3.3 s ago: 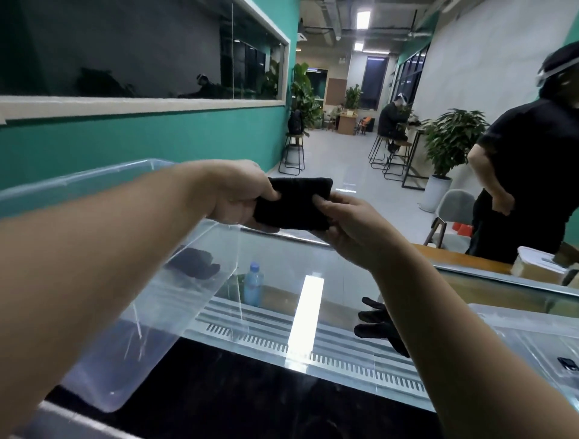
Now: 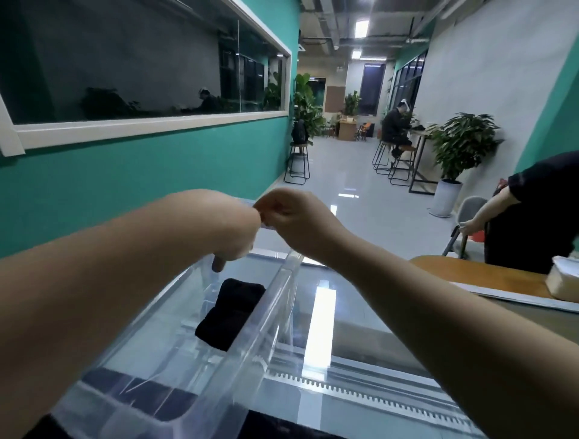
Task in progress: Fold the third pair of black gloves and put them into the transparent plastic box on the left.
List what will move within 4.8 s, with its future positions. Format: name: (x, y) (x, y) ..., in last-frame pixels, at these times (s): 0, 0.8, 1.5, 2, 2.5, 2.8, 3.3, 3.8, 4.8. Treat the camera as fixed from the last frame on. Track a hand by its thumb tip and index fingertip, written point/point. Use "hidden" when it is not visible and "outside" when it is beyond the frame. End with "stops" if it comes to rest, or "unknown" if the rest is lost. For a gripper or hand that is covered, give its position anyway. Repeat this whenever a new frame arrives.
black glove: (529, 415) (529, 415) (460, 373) (430, 356) (382, 338) (433, 350) (432, 350) (421, 353) (432, 352)
black glove: hidden outside outside (497, 351) (485, 357) (473, 350) (495, 351) (512, 362) (478, 333)
left hand: (242, 253)/(241, 252) (452, 320)/(452, 315) (469, 390)/(463, 365) (388, 347)/(410, 347) (417, 371)/(440, 360) (416, 335)/(432, 332) (391, 334)/(397, 312) (363, 316)/(366, 313) (404, 339)/(413, 331)
right hand: (267, 213)/(251, 213) (457, 345)/(442, 330) (474, 354)/(463, 335) (487, 362)/(512, 338) (504, 379)/(500, 341) (484, 365)/(486, 348) (501, 360)/(508, 341) (510, 355)/(528, 358) (465, 327)/(443, 283)

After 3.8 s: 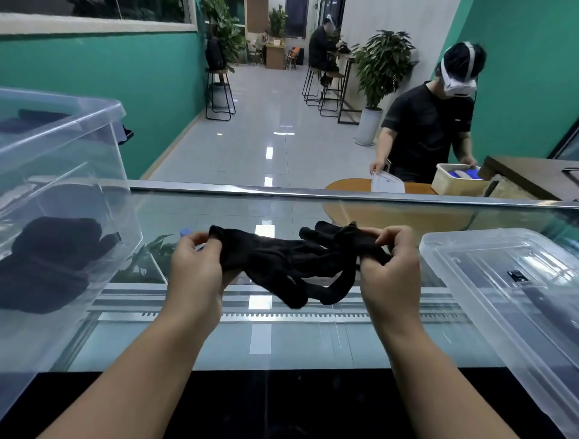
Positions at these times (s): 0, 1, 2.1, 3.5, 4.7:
black glove: (271, 261) (275, 257) (295, 248) (288, 270) (287, 282)
black glove: (342, 249) (295, 221) (301, 244) (291, 275) (287, 286)
left hand: (216, 234)/(219, 230) (260, 250)/(271, 240) (278, 261)/(300, 247) (320, 344)/(315, 299) (311, 297)/(296, 235)
right hand: (363, 246)/(372, 244) (313, 224)/(292, 178) (278, 275)/(276, 244) (320, 264)/(334, 255) (313, 272)/(303, 257)

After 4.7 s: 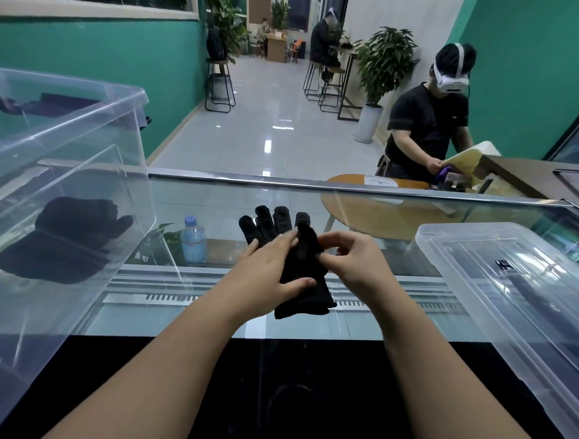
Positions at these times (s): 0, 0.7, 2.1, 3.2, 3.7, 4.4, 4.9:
black glove: (294, 262) (287, 264) (284, 268) (283, 288) (284, 263) (280, 270) (284, 279)
black glove: (298, 262) (290, 264) (287, 268) (286, 288) (288, 262) (284, 270) (287, 279)
left hand: (316, 278)/(302, 221) (306, 344)/(302, 253) (273, 262)/(266, 245) (278, 321)/(286, 280) (263, 249)/(265, 246) (271, 266)/(259, 271) (264, 288)/(281, 283)
right hand: (317, 256)/(308, 241) (316, 288)/(296, 256) (297, 266)/(305, 261) (294, 312)/(294, 294) (301, 246)/(304, 246) (289, 249)/(314, 269) (295, 279)/(297, 275)

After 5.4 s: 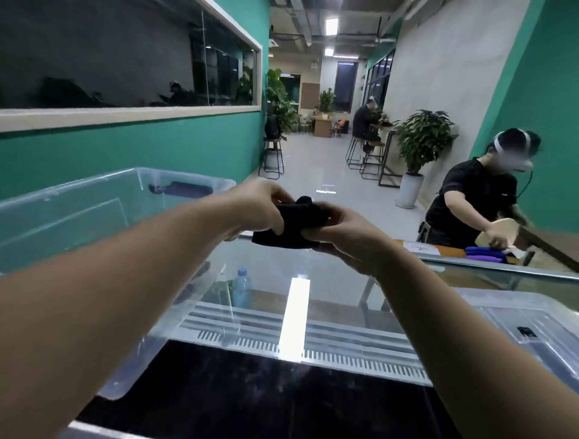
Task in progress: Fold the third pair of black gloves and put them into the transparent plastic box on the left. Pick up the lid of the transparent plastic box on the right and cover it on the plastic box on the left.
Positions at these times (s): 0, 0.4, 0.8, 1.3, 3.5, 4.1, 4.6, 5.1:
black glove: (289, 226) (251, 203) (245, 207) (282, 216) (273, 309) stops
black glove: (292, 226) (254, 203) (249, 207) (286, 216) (273, 309) stops
transparent plastic box: (122, 272) (122, 272) (122, 272) (122, 272) (214, 282) (236, 283) (290, 278) (299, 277)
left hand: (280, 231)/(297, 205) (244, 210)/(250, 186) (236, 215)/(238, 206) (270, 233)/(275, 223) (236, 237)/(230, 252) (295, 284)/(313, 271) (382, 287)/(375, 259) (397, 279)/(397, 267)
right hand: (306, 238)/(295, 215) (260, 207)/(257, 194) (254, 209)/(251, 198) (293, 208)/(283, 202) (232, 266)/(241, 269) (301, 229)/(324, 268) (391, 266)/(380, 248) (467, 359)/(475, 340)

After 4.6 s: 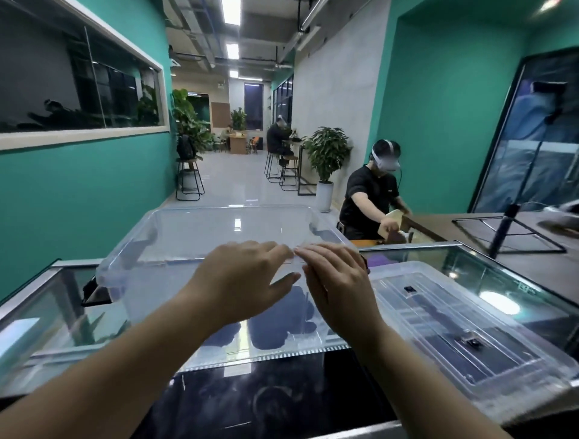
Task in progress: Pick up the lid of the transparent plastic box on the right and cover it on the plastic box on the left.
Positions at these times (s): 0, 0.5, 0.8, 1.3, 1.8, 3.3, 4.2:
transparent box lid with black handle: (439, 315) (439, 315) (447, 317) (412, 239) (288, 164) (234, 206) (237, 218)
left hand: (302, 274)/(297, 255) (313, 267)/(313, 258) (312, 265)/(315, 259) (276, 211)/(271, 165) (216, 167)/(218, 137) (148, 214)/(145, 223) (155, 228)/(162, 225)
right hand: (308, 258)/(299, 246) (376, 320)/(379, 305) (399, 314)/(384, 310) (380, 225)/(375, 205) (311, 183)/(319, 146) (319, 213)/(324, 211) (322, 219)/(320, 219)

